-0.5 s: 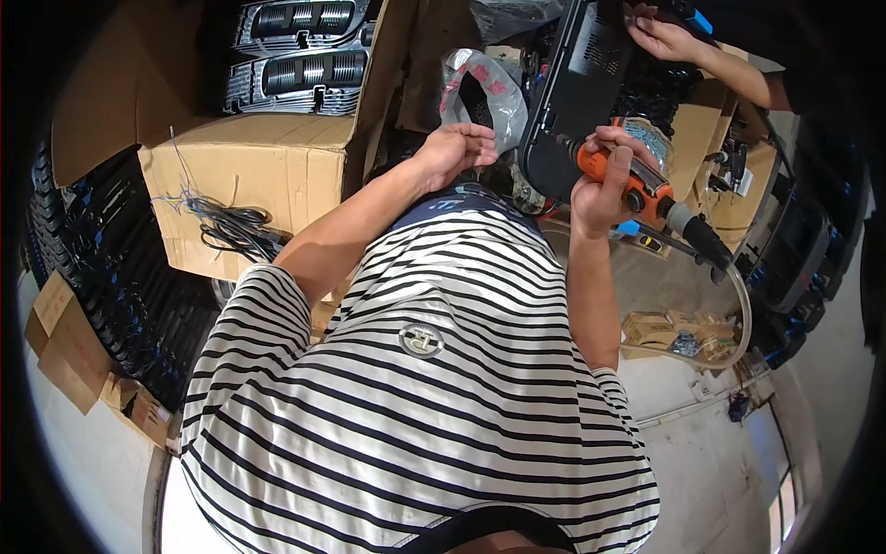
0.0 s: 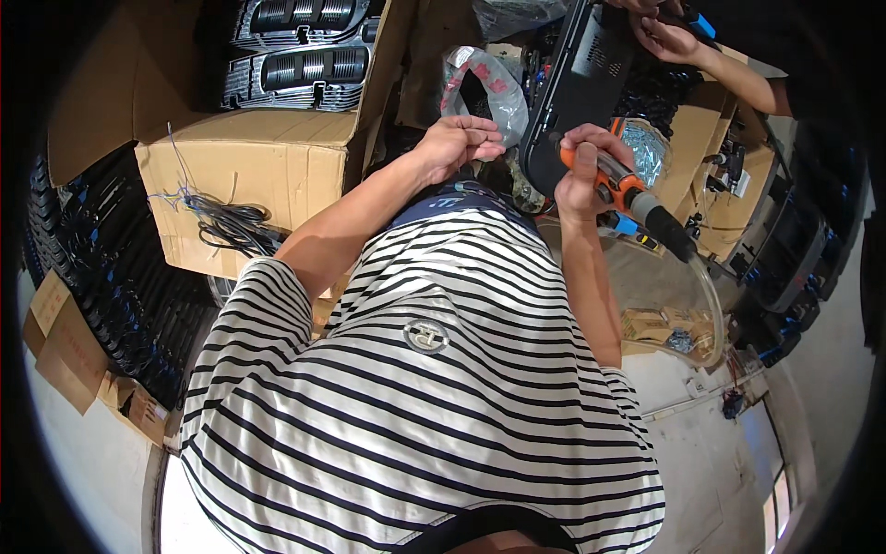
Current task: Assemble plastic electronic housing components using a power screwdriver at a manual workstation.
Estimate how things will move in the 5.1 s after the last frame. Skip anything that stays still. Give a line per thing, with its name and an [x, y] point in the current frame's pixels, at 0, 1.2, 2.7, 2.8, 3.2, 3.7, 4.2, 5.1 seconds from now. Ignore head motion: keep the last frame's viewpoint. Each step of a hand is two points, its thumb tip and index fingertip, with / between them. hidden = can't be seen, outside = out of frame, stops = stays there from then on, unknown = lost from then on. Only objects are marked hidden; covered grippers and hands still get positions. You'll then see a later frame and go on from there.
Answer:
orange power screwdriver: [616, 181] [618, 280] hidden hidden hidden hidden hidden [610, 282]
black U-shaped handle frame with red button: hidden hidden [825, 290] [800, 281] [799, 283] [743, 354] [709, 359] [549, 70]
left hand: [484, 135]/[495, 130] [466, 85]/[469, 91] [779, 312]/[778, 310] [770, 307]/[768, 305] [786, 299]/[782, 300] [730, 351]/[727, 348] [700, 397]/[701, 393] [554, 83]/[522, 88]
right hand: [589, 143]/[589, 135] [622, 270]/[629, 272] [587, 348]/[584, 350] [579, 358]/[575, 357] [603, 363]/[603, 360] [644, 347]/[643, 342] [618, 330]/[614, 323] [681, 240]/[675, 237]

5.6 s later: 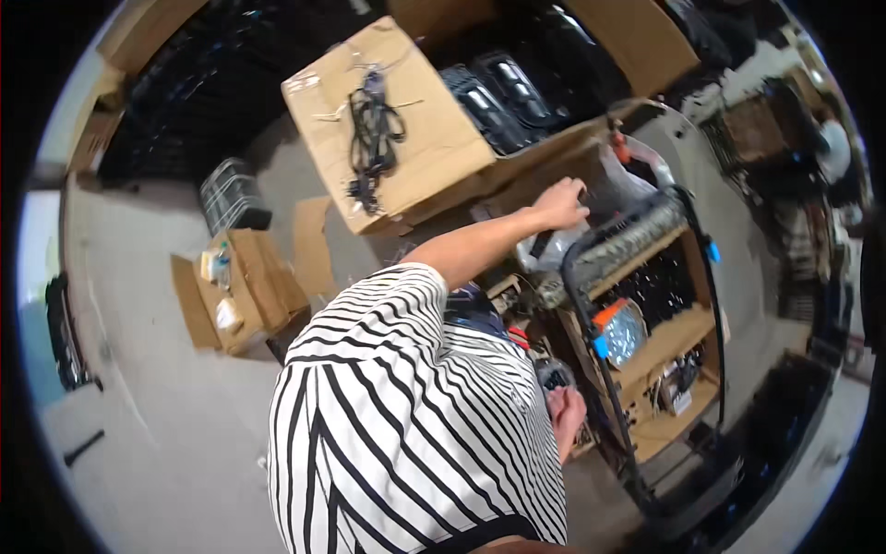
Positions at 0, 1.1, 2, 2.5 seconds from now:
bundled black power cord: [370, 132] [341, 99] [536, 417] [555, 406]
left hand: [582, 204]/[575, 189] [354, 91]/[362, 102] [577, 442]/[565, 426] [577, 441]/[558, 435]
right hand: [571, 387]/[566, 388] [540, 330]/[539, 328] [621, 437]/[618, 428] [628, 437]/[622, 433]

